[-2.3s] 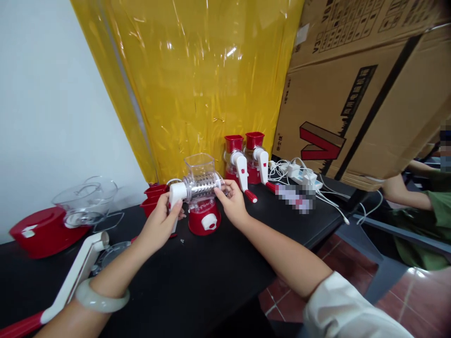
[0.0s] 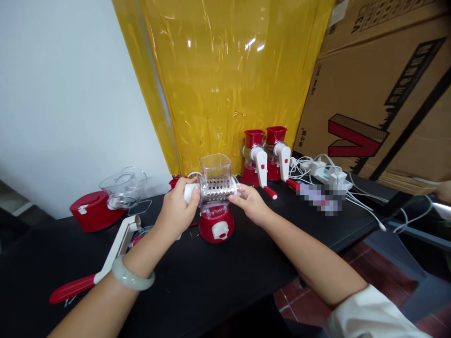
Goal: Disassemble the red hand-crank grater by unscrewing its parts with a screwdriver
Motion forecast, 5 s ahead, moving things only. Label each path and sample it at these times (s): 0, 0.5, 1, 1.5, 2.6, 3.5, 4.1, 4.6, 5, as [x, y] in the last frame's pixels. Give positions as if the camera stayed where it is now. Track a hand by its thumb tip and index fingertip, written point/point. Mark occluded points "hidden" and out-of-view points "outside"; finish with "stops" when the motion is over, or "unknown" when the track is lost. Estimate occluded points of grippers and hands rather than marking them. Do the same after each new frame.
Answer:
white crank handle with red grip: [189, 196] [186, 196] [185, 196] [185, 196] [184, 198] [185, 198] [184, 199] [120, 235] [114, 277]
left hand: [198, 187]/[196, 184] [197, 189]/[196, 184] [197, 187]/[197, 185] [197, 188]/[197, 186] [197, 190]/[194, 191] [195, 190]/[196, 188] [193, 190]/[195, 189] [134, 185]/[146, 184] [128, 205]/[141, 212]
right hand: [227, 197]/[225, 191] [229, 198]/[226, 195] [178, 284]/[182, 271] [169, 280]/[166, 283] [226, 199]/[228, 193] [222, 203]/[221, 196] [221, 203]/[220, 196] [226, 198]/[225, 193] [222, 201]/[223, 194]

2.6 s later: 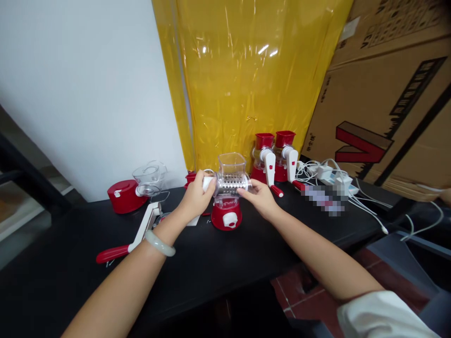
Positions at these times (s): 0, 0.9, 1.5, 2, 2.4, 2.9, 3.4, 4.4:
white crank handle with red grip: [206, 185] [205, 186] [205, 186] [158, 208] [152, 241] [170, 250] [169, 261] [170, 256]
perforated steel grater drum: [232, 184] [232, 184] [232, 184] [234, 184] [232, 183] [243, 185] [271, 156] [223, 171]
left hand: [215, 180]/[211, 181] [213, 180]/[213, 180] [212, 180]/[211, 181] [167, 171]/[174, 172] [161, 188]/[168, 196] [190, 214]/[176, 215] [190, 224]/[179, 229] [136, 201]/[133, 210]
right hand: [238, 190]/[240, 186] [236, 192]/[234, 188] [235, 192]/[233, 188] [239, 188]/[237, 185] [236, 191]/[235, 186] [255, 179]/[252, 182] [272, 149]/[275, 147] [217, 163]/[219, 164]

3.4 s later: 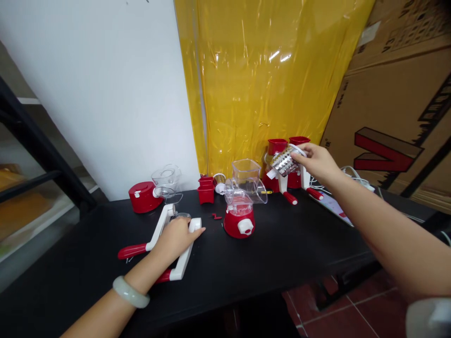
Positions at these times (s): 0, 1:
perforated steel grater drum: [285, 161] [234, 174]
left hand: [203, 227]/[192, 230] [156, 201]/[151, 209]
right hand: [287, 155]/[290, 153] [229, 167]/[231, 168]

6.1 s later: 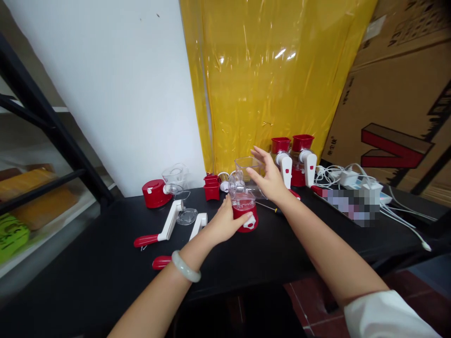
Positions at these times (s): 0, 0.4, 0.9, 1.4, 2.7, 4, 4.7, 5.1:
clear plastic grater housing: [245, 185] [244, 183] [244, 183] [243, 185] [281, 200] [247, 203] [244, 197] [241, 193]
red grater base with white knob: [245, 218] [244, 219] [244, 220] [244, 219] [222, 203] [144, 217] stops
left hand: [251, 215]/[244, 191] [241, 215]/[235, 198] [236, 216]/[230, 204] [237, 216]/[234, 207] [227, 208]/[212, 190] [135, 216]/[142, 204] unknown
right hand: [245, 171]/[252, 149] [238, 172]/[245, 155] [234, 177]/[245, 153] [236, 176]/[241, 152] [292, 185]/[290, 156] [248, 197]/[251, 168] [246, 193]/[244, 167] [256, 192]/[258, 177]

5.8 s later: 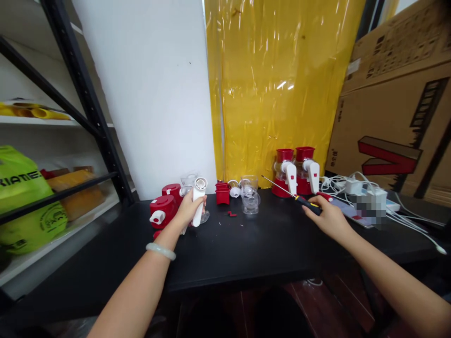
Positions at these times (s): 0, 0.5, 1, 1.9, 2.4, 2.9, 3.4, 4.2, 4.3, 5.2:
white crank handle with red grip: [197, 210] [200, 214] [207, 219] [213, 221] [214, 229] [214, 230] [213, 231] stops
black and yellow screwdriver: [297, 197] [254, 190] [260, 192] [264, 191] [261, 192] [261, 190] [261, 191] [259, 191] [259, 191] [257, 194]
left hand: [209, 196]/[203, 193] [207, 196]/[197, 192] [214, 201]/[205, 195] [221, 206]/[209, 190] [215, 198]/[212, 194] stops
right hand: [302, 206]/[305, 203] [261, 188]/[262, 191] [267, 191]/[268, 193] [279, 176]/[272, 180] [273, 179]/[274, 188] [273, 181]/[273, 181] [273, 180]/[276, 186] [271, 186]/[271, 185] [271, 187]/[272, 185] [268, 184]/[269, 192]

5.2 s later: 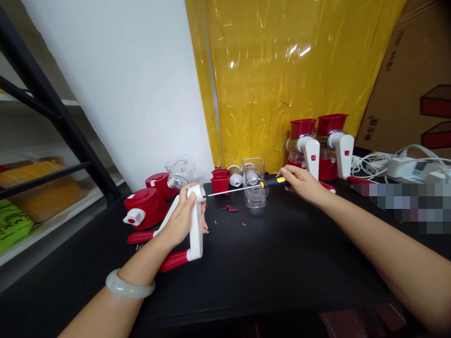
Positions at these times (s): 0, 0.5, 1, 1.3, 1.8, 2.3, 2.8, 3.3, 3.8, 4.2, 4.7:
white crank handle with red grip: [196, 235] [196, 235] [197, 235] [196, 234] [196, 235] [196, 235] [196, 235] [196, 236] [199, 237] [199, 235] [205, 227]
left hand: [197, 192]/[199, 188] [198, 191]/[200, 188] [200, 192]/[201, 189] [200, 192]/[200, 189] [199, 190]/[199, 188] [200, 191]/[199, 189] [199, 190]/[199, 189] [199, 190]/[200, 189] [204, 193]/[204, 192] [203, 193]/[202, 191] [206, 188]/[207, 185]
right hand: [279, 170]/[280, 180] [281, 171]/[280, 171] [288, 163]/[281, 171] [280, 169]/[279, 176] [284, 174]/[283, 165] [282, 167]/[281, 174] [283, 172]/[283, 166] [286, 174]/[286, 161] [283, 166]/[283, 174] [284, 171]/[283, 166] [284, 157]/[283, 172]

